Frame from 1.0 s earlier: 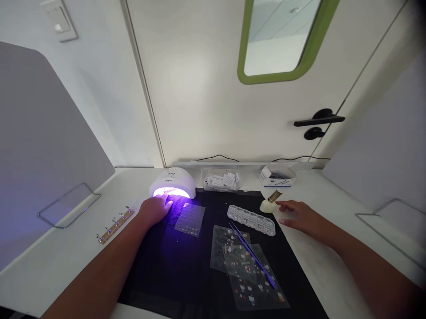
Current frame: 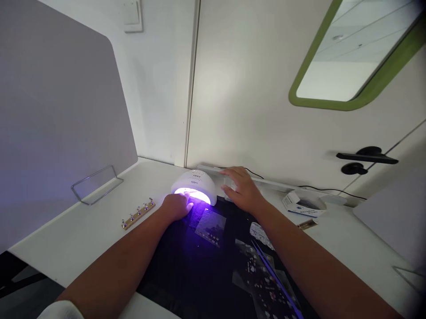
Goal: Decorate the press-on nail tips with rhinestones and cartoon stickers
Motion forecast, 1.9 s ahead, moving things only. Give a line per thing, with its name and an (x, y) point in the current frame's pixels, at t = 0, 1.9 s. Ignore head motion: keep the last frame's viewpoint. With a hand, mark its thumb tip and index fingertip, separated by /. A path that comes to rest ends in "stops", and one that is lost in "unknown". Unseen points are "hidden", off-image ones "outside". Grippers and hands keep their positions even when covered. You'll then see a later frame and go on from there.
left hand: (190, 205)/(188, 197) (194, 209)/(185, 214)
right hand: (223, 185)/(218, 173) (308, 263)/(321, 283)

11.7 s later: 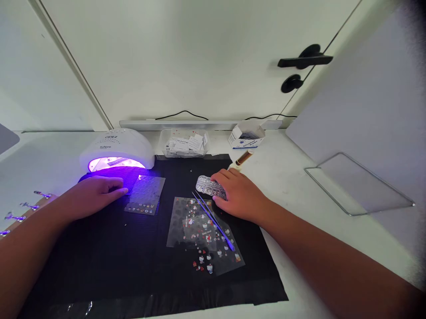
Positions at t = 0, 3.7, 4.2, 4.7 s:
right hand: (216, 194)/(212, 183) (214, 198)/(208, 192) (209, 202)/(212, 197) (208, 202)/(204, 197)

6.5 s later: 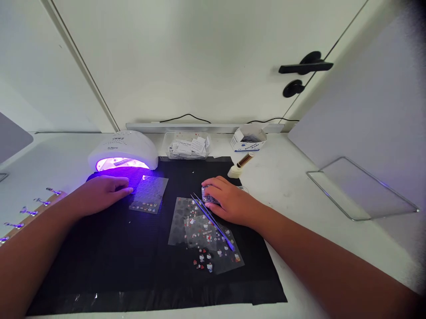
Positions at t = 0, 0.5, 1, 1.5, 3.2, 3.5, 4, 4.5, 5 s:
left hand: (133, 189)/(126, 194) (134, 188)/(129, 193) (132, 188)/(122, 196) (133, 187)/(130, 192) (134, 186)/(128, 190) (136, 182)/(128, 186) (207, 183)/(206, 177) (208, 186)/(204, 187) (208, 184)/(205, 184)
right hand: (208, 203)/(205, 199) (207, 202)/(204, 199) (206, 202)/(205, 197) (206, 203)/(203, 197) (204, 204)/(204, 186) (203, 206)/(204, 185) (207, 201)/(209, 186) (206, 201)/(208, 189) (206, 201)/(204, 179)

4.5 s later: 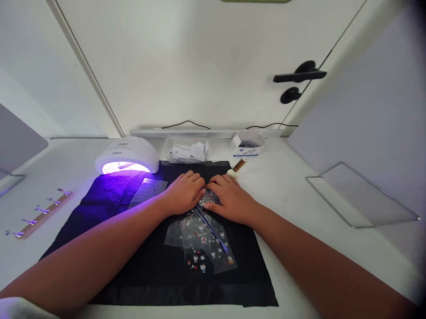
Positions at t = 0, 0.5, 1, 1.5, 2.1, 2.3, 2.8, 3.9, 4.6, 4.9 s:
left hand: (206, 190)/(202, 191) (206, 187)/(204, 187) (206, 187)/(204, 188) (205, 188)/(204, 190) (203, 203)/(205, 198) (206, 204)/(205, 197) (208, 205)/(204, 200) (207, 197)/(203, 196) (205, 192)/(210, 187) (205, 193)/(210, 187)
right hand: (204, 204)/(206, 192) (204, 203)/(202, 182) (202, 204)/(202, 181) (203, 204)/(203, 182) stops

